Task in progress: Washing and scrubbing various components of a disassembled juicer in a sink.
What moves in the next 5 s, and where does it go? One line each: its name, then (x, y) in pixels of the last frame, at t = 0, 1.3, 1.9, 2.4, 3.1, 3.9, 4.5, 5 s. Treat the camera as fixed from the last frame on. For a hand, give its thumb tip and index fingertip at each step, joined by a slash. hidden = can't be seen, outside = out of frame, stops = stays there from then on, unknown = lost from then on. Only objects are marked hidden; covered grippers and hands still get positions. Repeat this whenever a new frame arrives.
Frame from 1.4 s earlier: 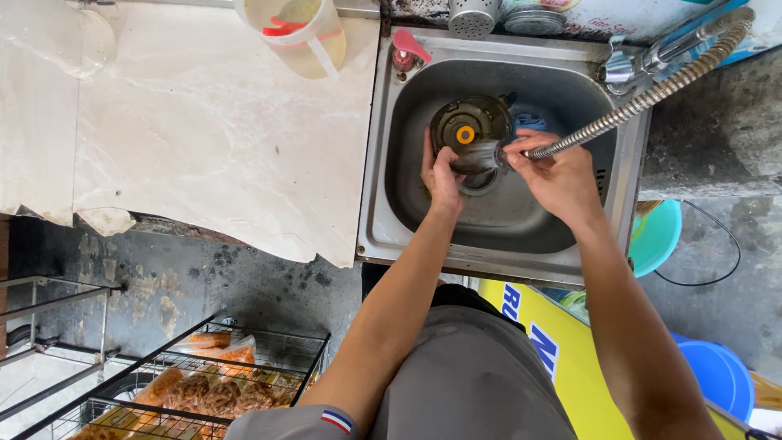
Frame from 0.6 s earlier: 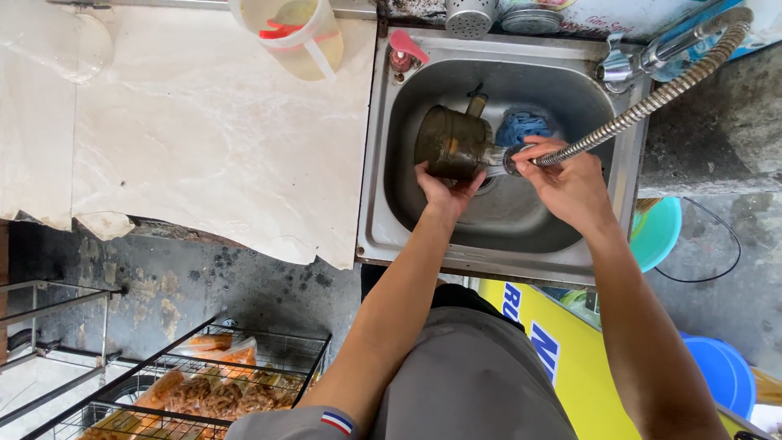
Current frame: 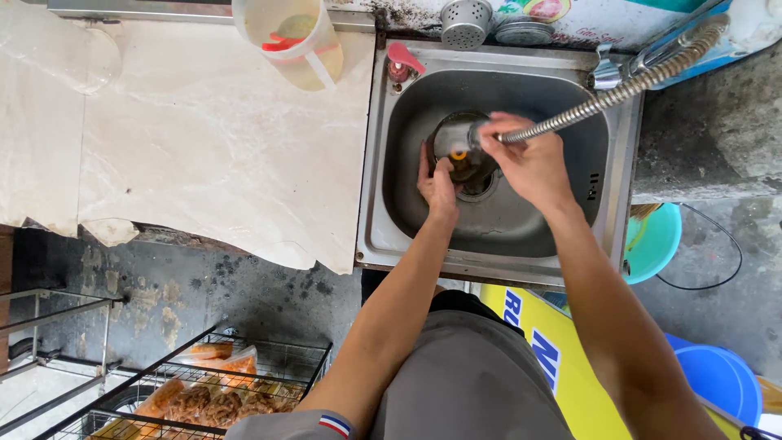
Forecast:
translucent dark juicer bowl: (462, 149) (459, 146) (463, 155) (460, 143) (481, 143) (491, 162) (478, 176) (477, 173)
faucet spray head on flexible metal hose: (484, 136) (505, 149) stops
left hand: (447, 161)/(424, 140) (448, 130)/(424, 113) (457, 142)/(446, 116) (459, 155)/(427, 149) (439, 154)/(430, 183) (426, 147)/(439, 156) (441, 136)/(436, 152) (432, 137)/(430, 158)
right hand: (485, 148)/(481, 140) (456, 191)/(456, 176) (456, 196)/(451, 182) (447, 177)/(447, 169) (473, 181)/(475, 169) (467, 187)/(485, 190) (477, 187)/(478, 175) (472, 189)/(483, 178)

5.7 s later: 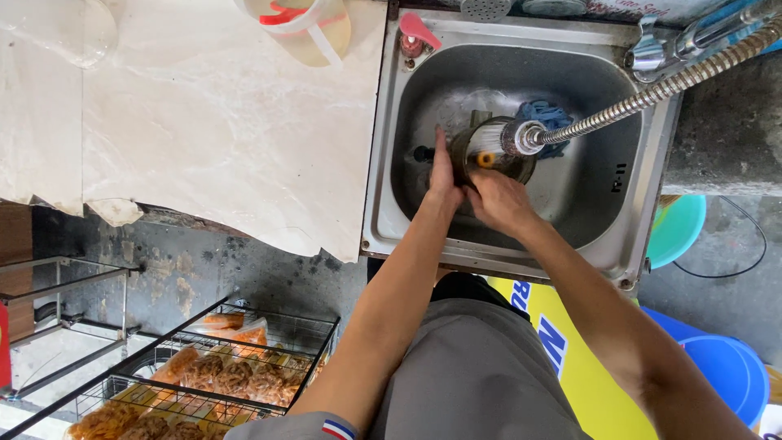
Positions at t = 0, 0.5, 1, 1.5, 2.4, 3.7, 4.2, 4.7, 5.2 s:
translucent dark juicer bowl: (491, 152) (495, 172) (486, 174) (482, 172) (471, 127) (460, 113) (465, 110) stops
left hand: (447, 124)/(481, 131) (450, 117)/(485, 144) (455, 101)/(470, 114) (453, 98)/(463, 109) (452, 131)/(466, 139) (424, 122)/(457, 126) (426, 124)/(459, 125) (436, 121)/(469, 120) (438, 119)/(467, 118)
right hand: (470, 189)/(473, 176) (517, 137)/(502, 135) (459, 185)/(462, 195) (448, 196)/(451, 196) (503, 164)/(508, 150) (463, 226)/(465, 221) (550, 163)/(534, 164) (566, 145)/(523, 121) (565, 147)/(518, 126)

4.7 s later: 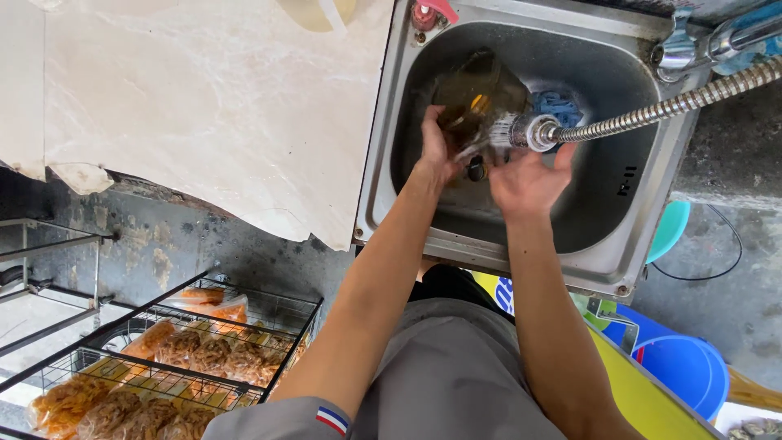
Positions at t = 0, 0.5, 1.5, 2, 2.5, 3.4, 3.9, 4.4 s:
translucent dark juicer bowl: (479, 98) (480, 94) (502, 121) (497, 85) (452, 126) (223, 198) (285, 165) (254, 185)
faucet spray head on flexible metal hose: (539, 133) (539, 133) (563, 127) (542, 147) (542, 147) hidden hidden hidden
left hand: (442, 102)/(478, 103) (445, 100)/(476, 101) (492, 114)/(475, 94) (483, 152)/(528, 77) (431, 193)/(459, 149) (247, 221)/(213, 197) (294, 176)/(302, 160) (277, 221)/(277, 203)
right hand: (581, 139)/(538, 110) (580, 141)/(532, 114) (551, 138)/(548, 114) (667, 25)/(672, 2) (608, 134)/(626, 106) unknown

